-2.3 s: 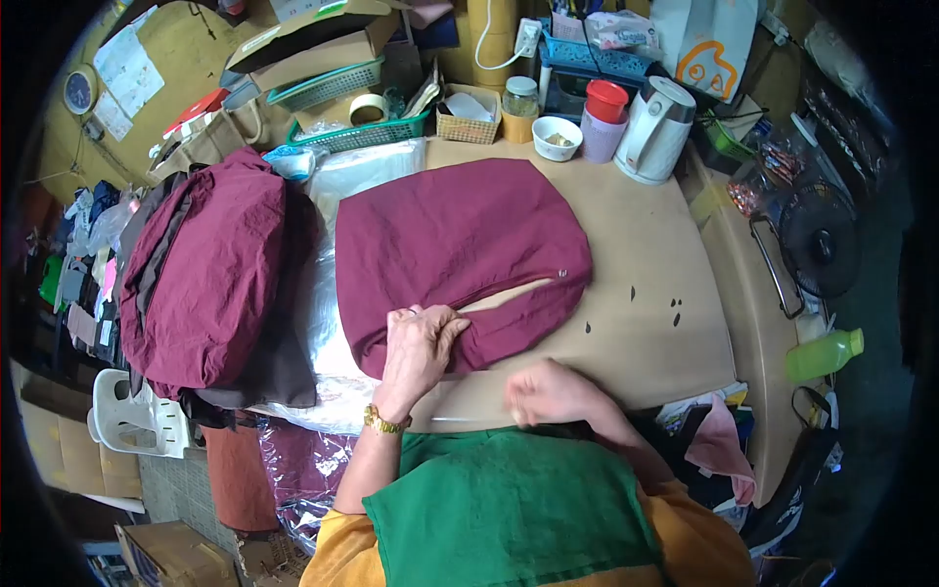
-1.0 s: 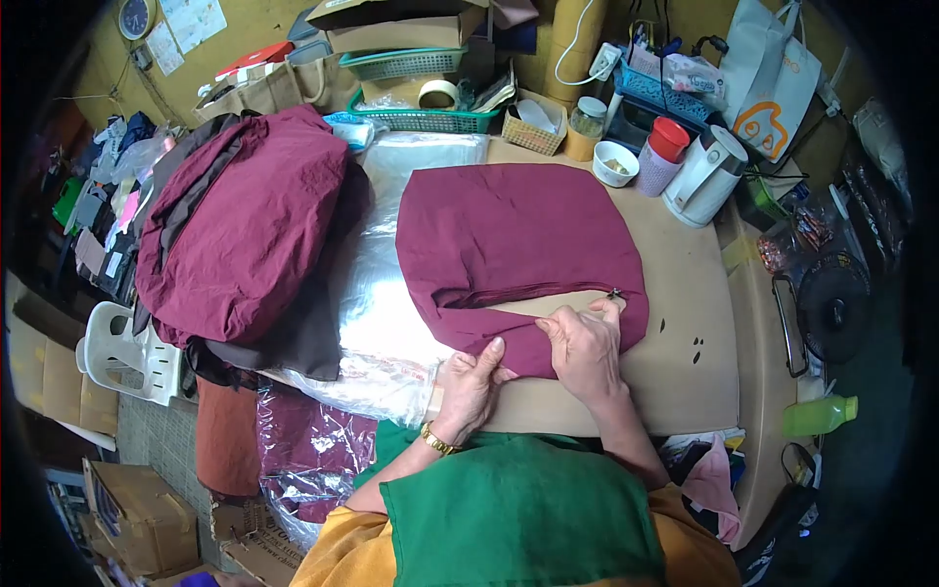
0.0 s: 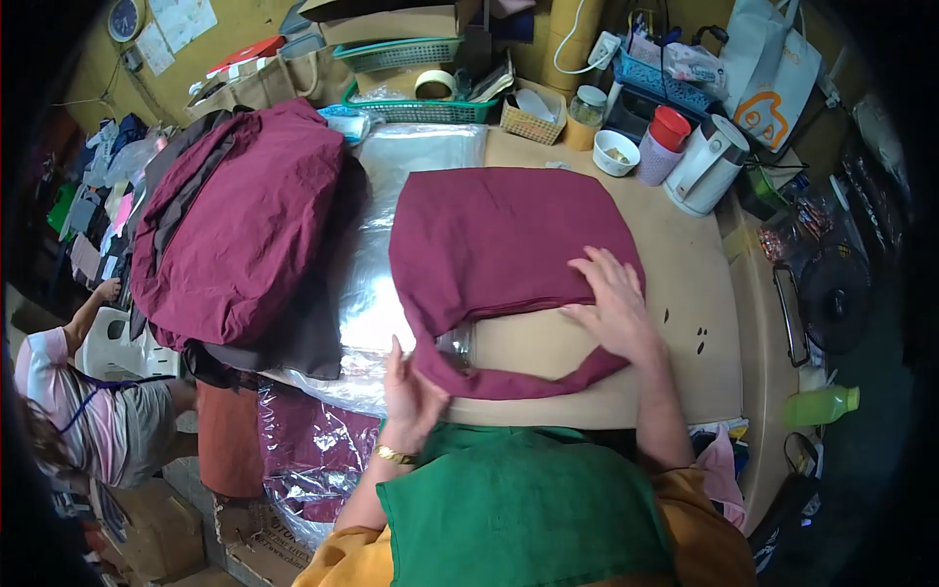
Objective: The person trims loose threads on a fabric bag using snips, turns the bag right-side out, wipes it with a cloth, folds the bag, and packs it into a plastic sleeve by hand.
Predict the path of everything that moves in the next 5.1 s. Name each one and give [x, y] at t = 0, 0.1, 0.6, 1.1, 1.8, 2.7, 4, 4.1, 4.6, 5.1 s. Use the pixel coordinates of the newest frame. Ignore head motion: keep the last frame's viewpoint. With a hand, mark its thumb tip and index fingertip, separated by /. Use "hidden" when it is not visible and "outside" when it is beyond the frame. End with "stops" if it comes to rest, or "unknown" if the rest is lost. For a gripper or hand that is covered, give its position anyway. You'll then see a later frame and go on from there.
maroon fabric shoulder bag: [511, 247] [505, 247] [505, 266] [517, 294] [523, 270] [527, 288] [529, 292] [529, 293] [532, 294] [530, 303]
small white wiping cloth: hidden [561, 171] [561, 171] [561, 171] [561, 170] [532, 328] [520, 342] [544, 343] [535, 353] [549, 364]
left hand: [393, 336]/[438, 327] [371, 338]/[383, 321] [407, 334]/[397, 333] [420, 248]/[393, 207] [511, 312]/[498, 260] [504, 330]/[509, 290] unknown
right hand: [571, 309]/[580, 262] [583, 327]/[593, 271] [585, 356]/[578, 306] [612, 244]/[620, 237] [571, 168]/[573, 168] [542, 332]/[543, 329] [529, 359]/[533, 359] [549, 350]/[554, 351] [551, 361]/[550, 356] [557, 357]/[553, 355]

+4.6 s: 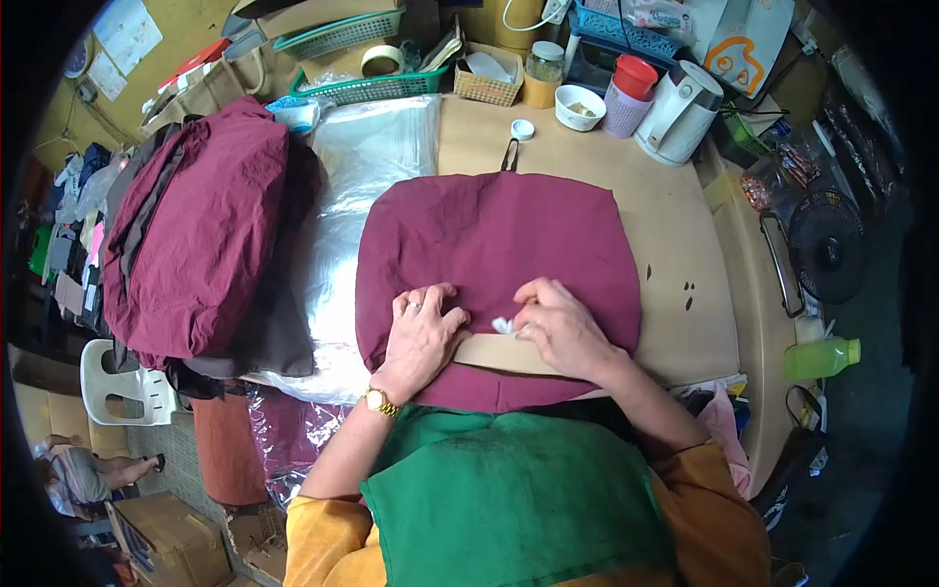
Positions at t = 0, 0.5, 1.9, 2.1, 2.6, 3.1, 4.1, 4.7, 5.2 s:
maroon fabric shoulder bag: [497, 263] [497, 272] [503, 272] [507, 270] [509, 272] [509, 270] [508, 271] [530, 248] [538, 221]
small white wiping cloth: [503, 326] [523, 335] [491, 315] [500, 323] [529, 323] [504, 329] [531, 325] [524, 306] [540, 240]
left hand: [466, 334]/[460, 317] [481, 328]/[468, 321] [486, 317]/[469, 319] [487, 315]/[473, 318] [489, 318]/[469, 319] [485, 315]/[474, 315] [493, 315]/[475, 317] [468, 308]/[466, 304] [462, 340]/[454, 298]
right hand: [523, 332]/[521, 328] [533, 326]/[528, 324] [504, 333]/[504, 332] [510, 338]/[510, 336] [536, 341]/[536, 322] [518, 340]/[512, 336] [539, 327]/[538, 329] [536, 304]/[528, 301] [546, 250]/[545, 248]

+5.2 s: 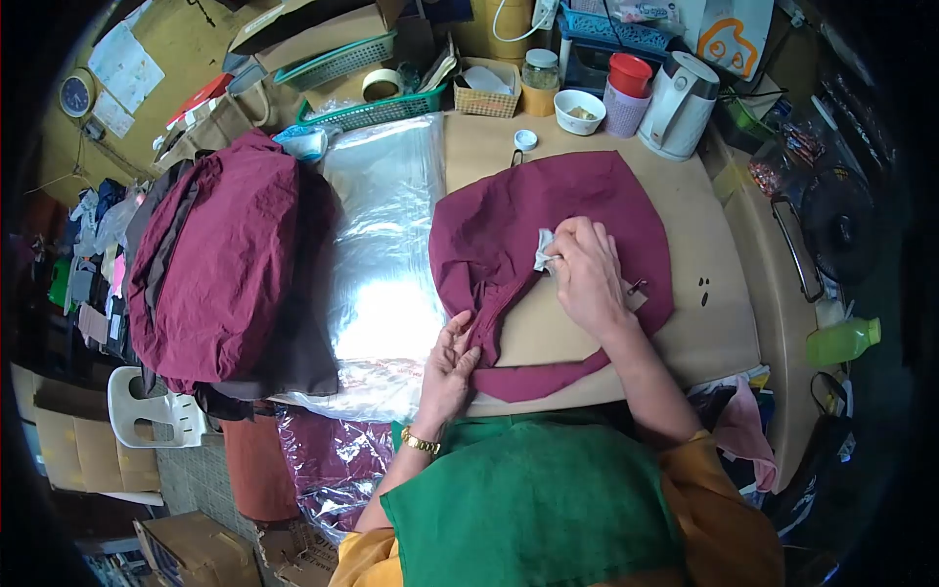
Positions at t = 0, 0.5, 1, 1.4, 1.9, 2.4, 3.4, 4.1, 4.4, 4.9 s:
small white wiping cloth: [544, 251] [478, 331] [484, 320] [492, 341] [473, 327] [483, 355] [474, 318] [474, 323] [473, 315] [534, 297]
left hand: [478, 353]/[469, 312] [483, 356]/[467, 313] [484, 359]/[468, 313] [484, 361]/[466, 308] [485, 365]/[464, 311] [478, 364]/[462, 307] [474, 357]/[457, 320] [470, 355]/[453, 319] [468, 353]/[453, 319] [562, 381]/[565, 356]
right hand: [553, 260]/[551, 258] [491, 329]/[493, 329] [498, 317]/[501, 316] [503, 335]/[504, 331] [486, 334]/[495, 333] [498, 358]/[506, 358] [483, 317]/[489, 321] [485, 324]/[493, 330] [482, 314]/[491, 319] [539, 295]/[546, 293]

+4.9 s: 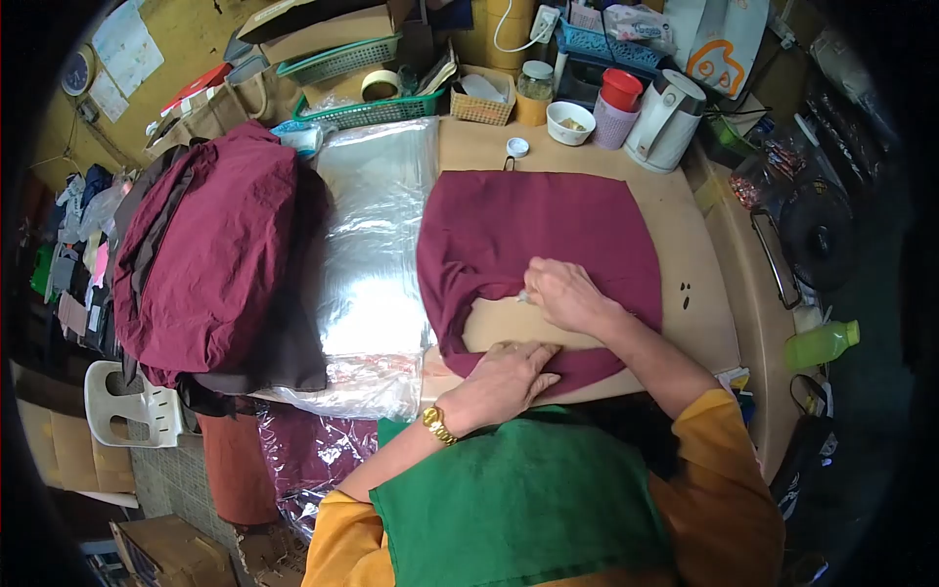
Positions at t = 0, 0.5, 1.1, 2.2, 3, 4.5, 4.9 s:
maroon fabric shoulder bag: [538, 242] [474, 201] [470, 210] [471, 216] [467, 216] [466, 214] [481, 218]
small white wiping cloth: [525, 295] [454, 227] [506, 245] [514, 309] [519, 316] [504, 323] [562, 168]
left hand: [555, 375]/[557, 351] [540, 331]/[527, 328] [518, 350]/[527, 343] [522, 348]/[518, 319] [507, 345]/[510, 312] [506, 342]/[501, 310] [463, 304]/[455, 278]
right hand: [530, 293]/[537, 292] [454, 214]/[459, 215] [515, 244]/[519, 241] [519, 314]/[512, 308] [528, 319]/[535, 325] [510, 324]/[508, 323] [566, 164]/[565, 162]

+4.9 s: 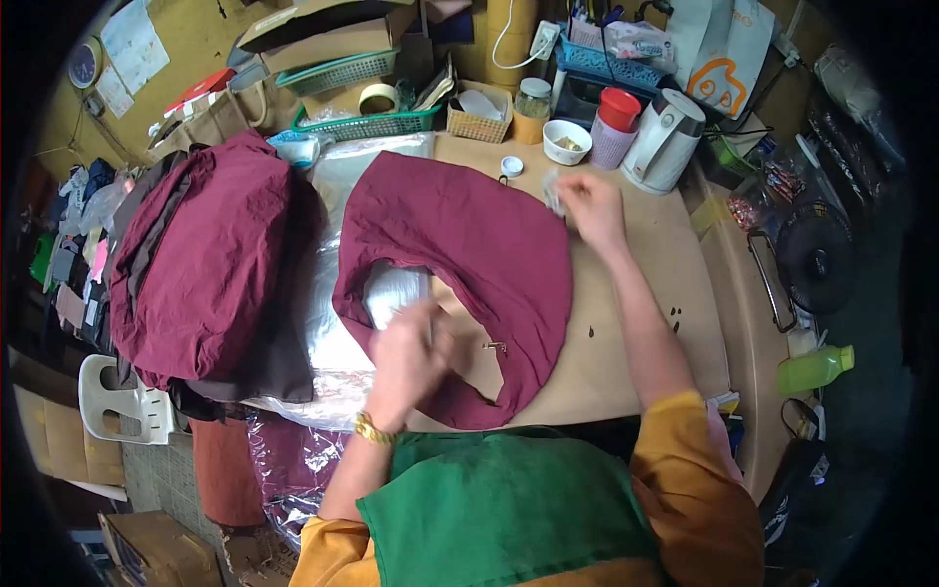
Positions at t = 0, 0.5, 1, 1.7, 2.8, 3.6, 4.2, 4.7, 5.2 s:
maroon fabric shoulder bag: [467, 242] [478, 280] [505, 324] [498, 278] [490, 326] [479, 322] [481, 314] [479, 309] [488, 357]
small white wiping cloth: [553, 191] [516, 150] stops
left hand: [446, 327]/[439, 301] [358, 355]/[351, 362] [381, 275]/[382, 280] [374, 366]/[358, 361] [407, 387]/[405, 367] [441, 377]/[436, 341] [419, 406]/[403, 358] [465, 356]/[438, 305] [393, 262]/[420, 274]
right hand: [556, 187]/[556, 185] [589, 341]/[584, 335] [583, 252]/[584, 248] [625, 337]/[622, 313] [582, 355]/[594, 342] [552, 359]/[555, 342] [588, 385]/[588, 370] [509, 344]/[518, 295] [575, 234]/[526, 259]

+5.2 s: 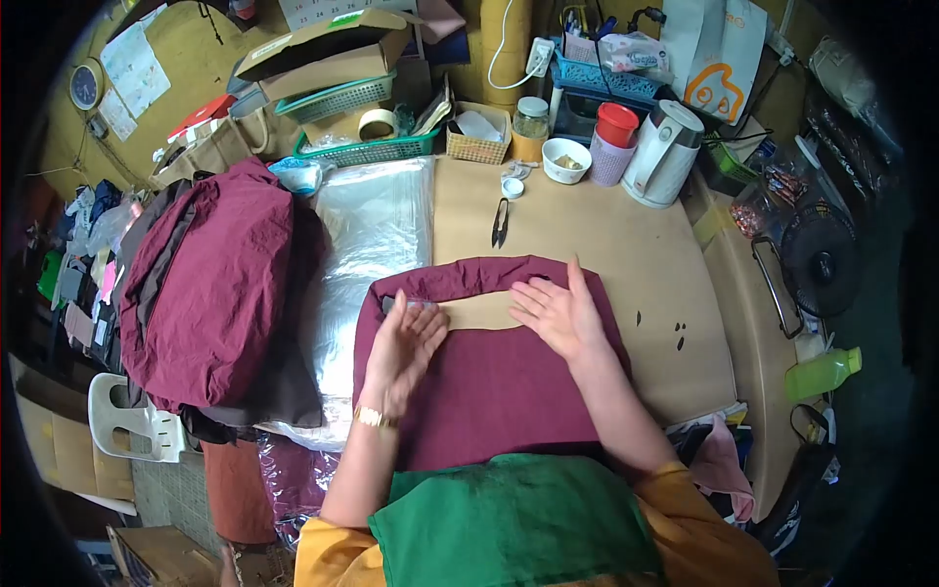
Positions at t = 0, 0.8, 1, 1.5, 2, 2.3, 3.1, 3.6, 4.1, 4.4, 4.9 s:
maroon fabric shoulder bag: [491, 382] [480, 383] [488, 376] [482, 377] [482, 381] [487, 383] [476, 387] [477, 365] [481, 354] [513, 337] [506, 344]
clear plastic sleeve: [355, 282] [355, 282] [355, 282] [355, 282] [355, 282] [355, 282] [355, 282] [355, 282] [355, 282] [355, 282] [334, 321]
left hand: [395, 293]/[423, 301] [428, 314]/[448, 327] [433, 308]/[462, 310] [445, 303]/[470, 303] [510, 311]/[531, 323] [528, 337]/[523, 340] [540, 349]/[544, 357] [361, 296]/[366, 290] [445, 428]/[437, 368] [366, 392]/[355, 362] [369, 388]/[368, 374]
right hand: [574, 258]/[528, 283] [610, 299]/[587, 287] [616, 298]/[589, 284] [559, 337]/[551, 340] [546, 296]/[550, 300] [550, 276]/[548, 283] [521, 283]/[525, 285] [539, 316]/[541, 287] [557, 396]/[553, 347] [598, 369]/[592, 334] [338, 326]/[343, 320]

